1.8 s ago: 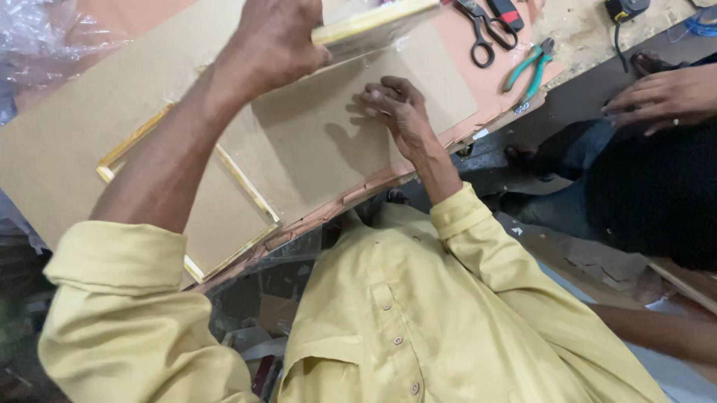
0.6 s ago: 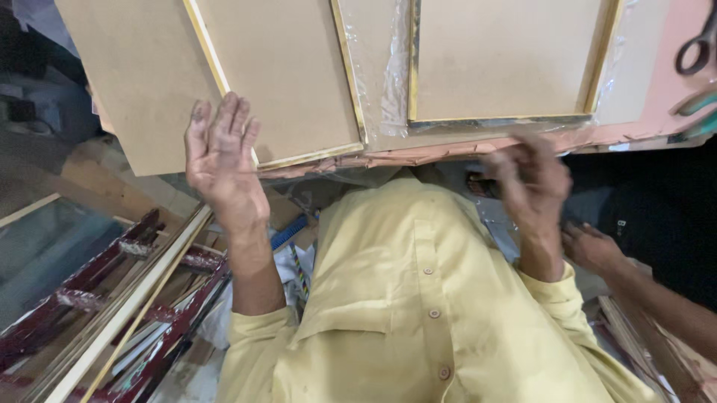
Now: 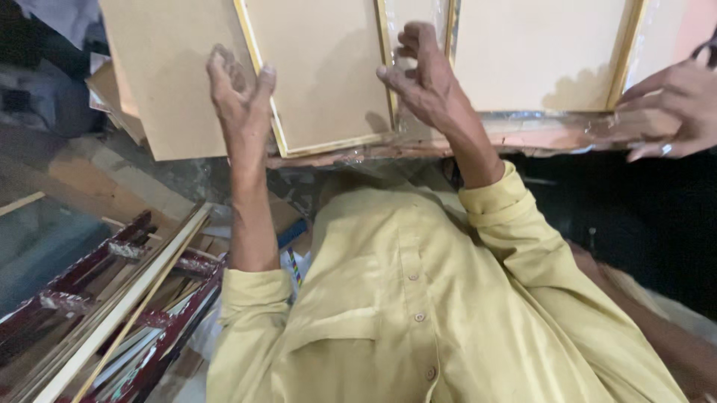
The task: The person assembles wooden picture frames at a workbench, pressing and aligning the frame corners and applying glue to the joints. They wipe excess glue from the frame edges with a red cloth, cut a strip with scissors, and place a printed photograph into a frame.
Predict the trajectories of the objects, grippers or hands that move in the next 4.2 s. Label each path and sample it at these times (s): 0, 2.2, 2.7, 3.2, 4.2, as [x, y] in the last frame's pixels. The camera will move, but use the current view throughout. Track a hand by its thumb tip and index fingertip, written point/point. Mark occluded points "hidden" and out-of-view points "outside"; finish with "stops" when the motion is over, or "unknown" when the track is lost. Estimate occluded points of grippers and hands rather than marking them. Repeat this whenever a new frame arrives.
plastic-wrapped wooden frame with brown backing: [319, 62] [339, 72] [331, 41] [301, 33] [305, 31]
right hand: [379, 69]/[405, 27] [432, 157]/[433, 160] unknown

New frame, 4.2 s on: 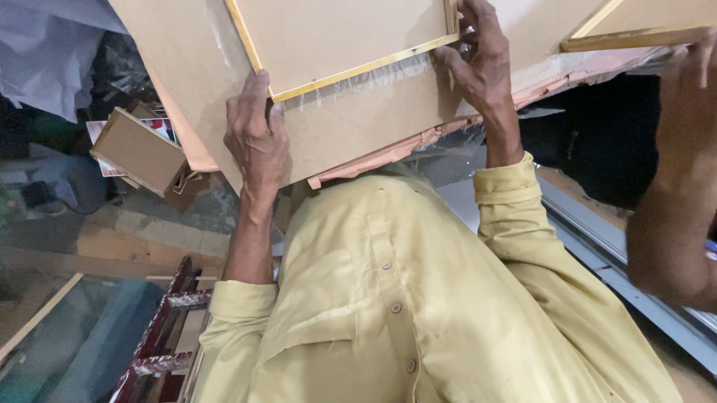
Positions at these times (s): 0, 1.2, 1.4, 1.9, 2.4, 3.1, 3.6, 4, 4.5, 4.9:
plastic-wrapped wooden frame with brown backing: [342, 20] [335, 10] [333, 10] [337, 8] [334, 6] [341, 11] [344, 11] [341, 8] stops
left hand: [278, 110]/[263, 75] [379, 98]/[370, 87] [377, 102]/[369, 85] [374, 102]/[368, 83] [354, 92]/[356, 73] [354, 78]/[345, 79] [350, 75]/[345, 74] [349, 69]/[331, 59] [262, 117]/[238, 102] [275, 107]/[261, 102]
right hand: [439, 49]/outside [445, 69]/[458, 40] [442, 60]/[448, 44] [451, 57]/[457, 26] [446, 52]/[459, 33] [387, 63]/[392, 34] [387, 64]/[391, 28] [379, 54]/[389, 16] [369, 58]/[374, 31] [370, 59]/[376, 32]

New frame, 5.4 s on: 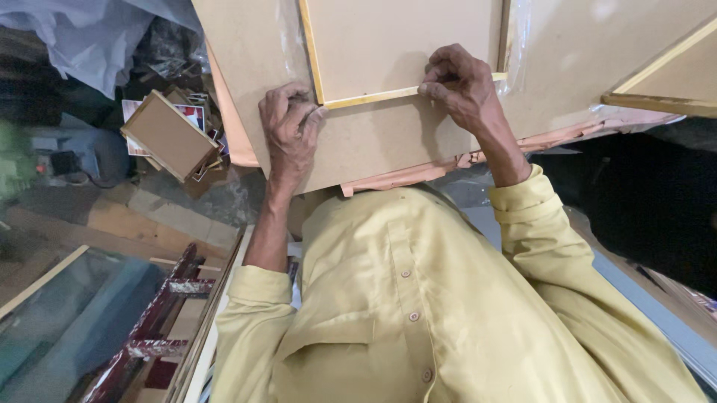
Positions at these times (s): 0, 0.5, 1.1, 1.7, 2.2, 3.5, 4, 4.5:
plastic-wrapped wooden frame with brown backing: [403, 31] [402, 21] [407, 22] [406, 30] [395, 36] [403, 43] [402, 47] [391, 46]
left hand: [323, 114]/[314, 110] [322, 110]/[300, 108] [289, 111]/[229, 68] [326, 131]/[276, 100] [415, 120]/[424, 85] [407, 98]/[426, 83] [409, 103]/[426, 88] [456, 146]/[430, 89]
right hand: [423, 86]/[432, 68] [421, 88]/[430, 70] [420, 87]/[431, 66] [420, 81]/[430, 61] [519, 118]/[558, 90] [505, 92]/[532, 71] [512, 89]/[527, 72] [502, 91]/[515, 75]

